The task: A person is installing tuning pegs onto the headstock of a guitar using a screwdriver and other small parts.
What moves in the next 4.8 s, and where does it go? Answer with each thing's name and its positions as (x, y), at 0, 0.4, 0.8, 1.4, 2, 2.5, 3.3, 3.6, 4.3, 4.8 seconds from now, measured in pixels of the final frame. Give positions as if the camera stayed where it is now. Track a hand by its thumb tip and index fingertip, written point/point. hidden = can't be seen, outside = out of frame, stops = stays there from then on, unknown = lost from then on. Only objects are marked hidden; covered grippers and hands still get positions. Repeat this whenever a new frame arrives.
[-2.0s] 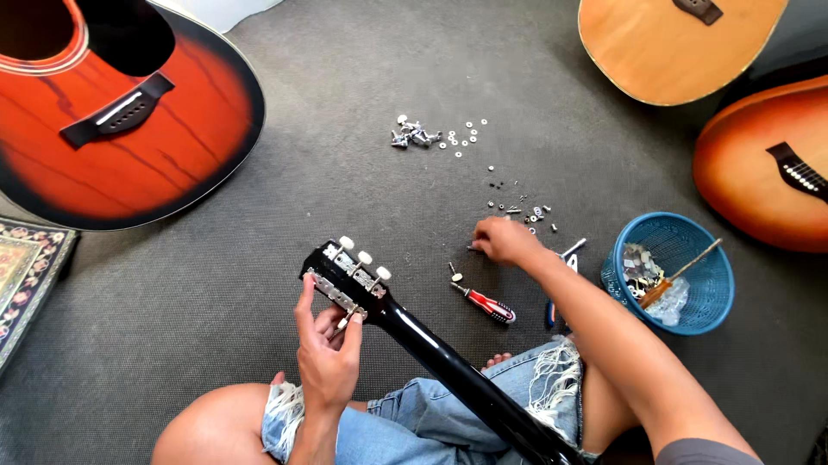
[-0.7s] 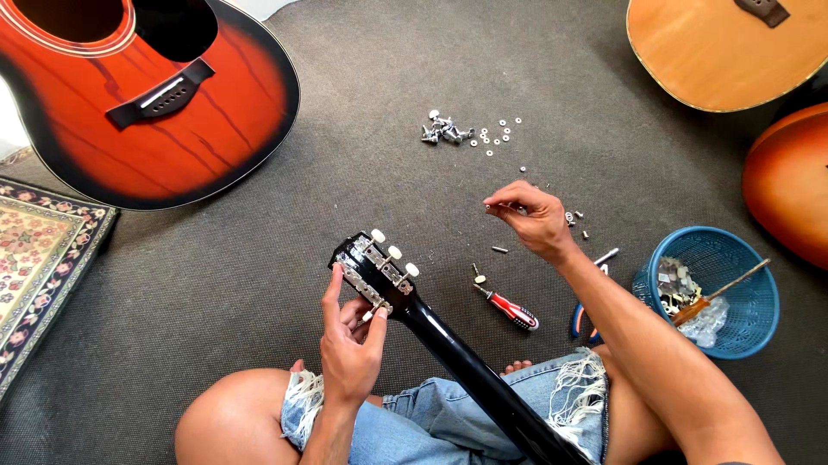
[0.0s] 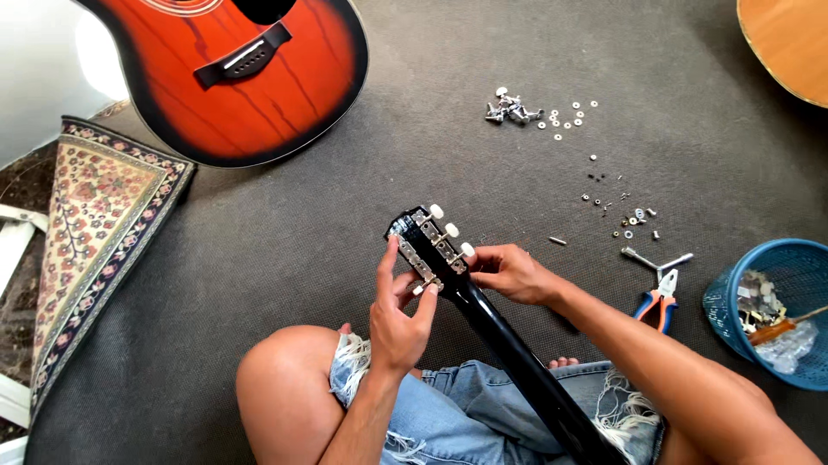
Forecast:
right hand: (459, 280)/(456, 275) (442, 279)/(443, 279) (434, 283)/(438, 280) (433, 281)/(436, 275) (433, 280)/(438, 277) (427, 280)/(432, 276) (429, 280)/(434, 275) (430, 281)/(435, 275) (431, 278)/(433, 269) (439, 270)/(440, 268)

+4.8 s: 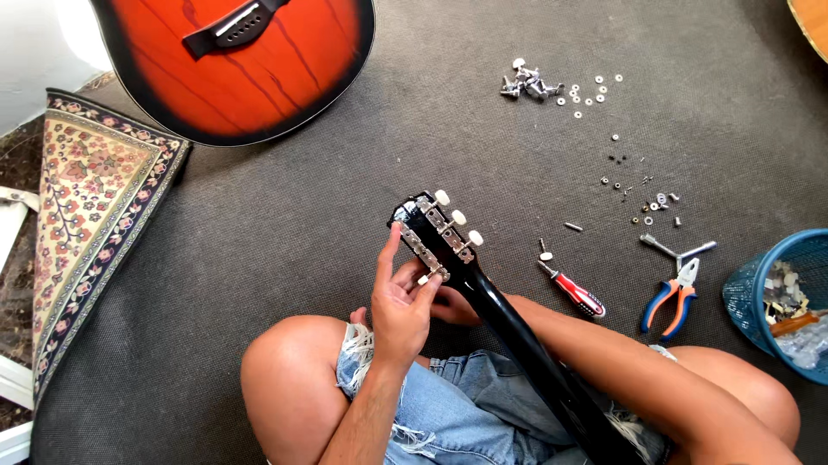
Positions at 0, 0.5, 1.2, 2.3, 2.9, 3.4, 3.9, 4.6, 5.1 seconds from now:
black guitar: (510, 329) (488, 311) (497, 333) (501, 350) (508, 367) stops
small tuner gear: hidden hidden (517, 222) (456, 275) (437, 279) stops
left hand: (443, 276)/(395, 223) (434, 275)/(387, 222) (435, 281)/(393, 227) (432, 284)/(392, 227) (437, 288)/(393, 226) stops
right hand: (450, 257)/(450, 255) (454, 243)/(453, 227) (517, 229)/(518, 215) (464, 281)/(456, 265) (447, 283)/(437, 276) (436, 287)/(433, 281) stops

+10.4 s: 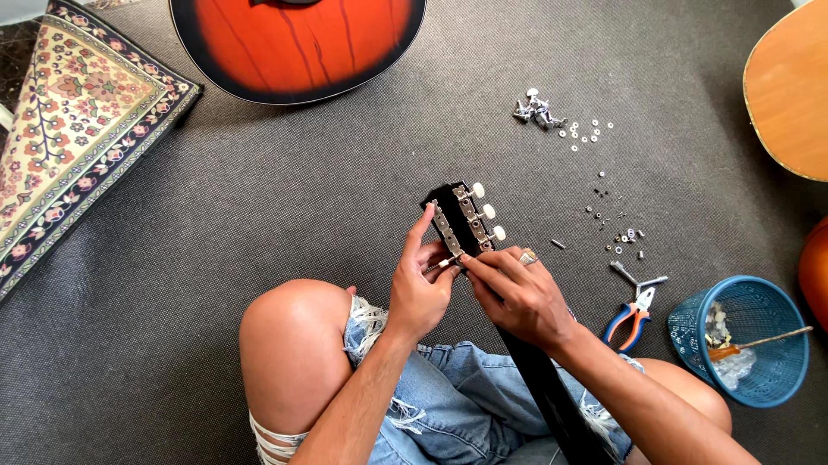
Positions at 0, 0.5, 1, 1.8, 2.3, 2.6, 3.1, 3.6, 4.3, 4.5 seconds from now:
black guitar: (524, 351) (523, 345) (518, 334) (521, 329) (517, 330) (514, 329) (509, 340) stops
tiny screw: hidden hidden hidden (612, 228) (597, 218) (533, 249) (460, 261) stops
right hand: (472, 271)/(463, 262) (479, 269)/(473, 265) (605, 189)/(603, 180) (615, 236)/(611, 230) (599, 222)/(602, 219) (542, 254)/(542, 244) (466, 265)/(465, 261) (462, 265)/(459, 264) stops

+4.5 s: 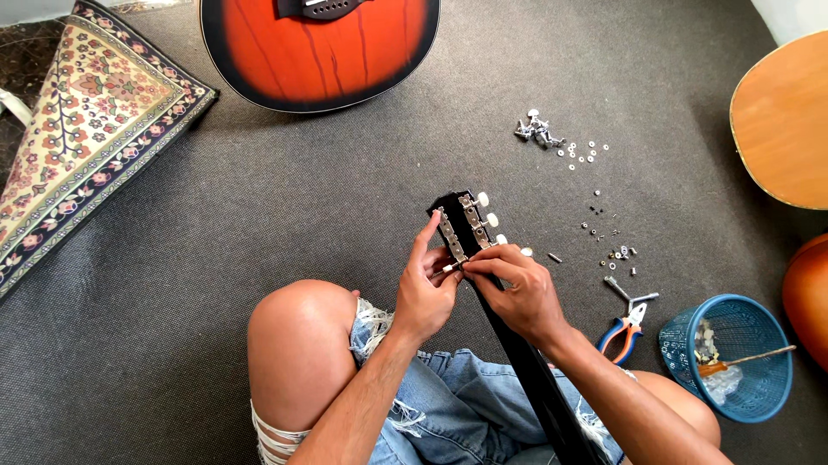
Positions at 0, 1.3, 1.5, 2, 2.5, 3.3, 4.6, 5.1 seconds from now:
flag-patterned screwdriver: hidden (542, 295) (567, 242) (513, 306) (511, 300) (518, 262) (508, 269) (488, 280)
right hand: (470, 272)/(466, 272) (536, 301)/(550, 290) (556, 254)/(557, 252) (495, 326)/(513, 319) (503, 324)/(503, 287) (506, 272)/(530, 245) (500, 276)/(516, 252) (479, 291)/(483, 265)

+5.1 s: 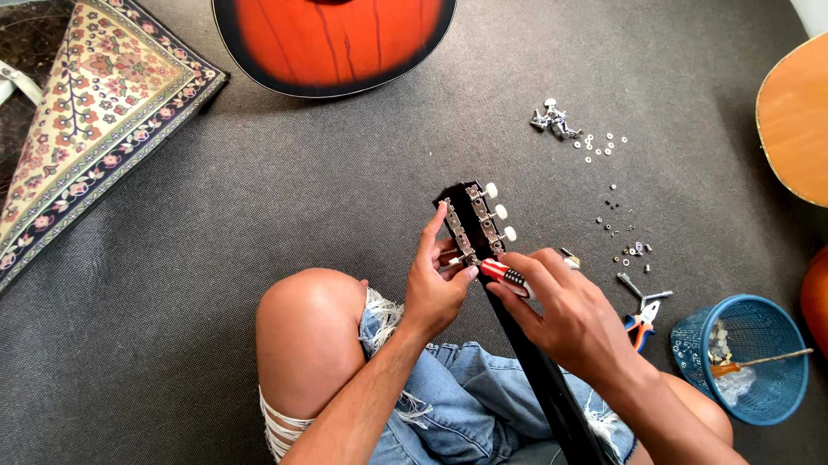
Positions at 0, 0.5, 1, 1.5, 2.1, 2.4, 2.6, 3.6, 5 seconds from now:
black guitar: (520, 338) (517, 334) (516, 333) (518, 327) (542, 347) (544, 348) (538, 344) (542, 349) (537, 334)
flag-patterned screwdriver: (505, 274) (501, 262) (508, 265) (535, 270) (548, 271) (526, 288) hidden hidden hidden
white-button tuning peg: (458, 260) (457, 260) (457, 260) (458, 259) (464, 264) (468, 263) (466, 263) (470, 267) (503, 258)
right hand: (494, 285)/(499, 258) (492, 270)/(507, 255) (499, 281)/(515, 252) (539, 288)/(541, 261) (548, 273)/(562, 271) (526, 278)/(533, 272) (509, 298)/(509, 268) (503, 297)/(511, 256) (527, 259)/(523, 251)

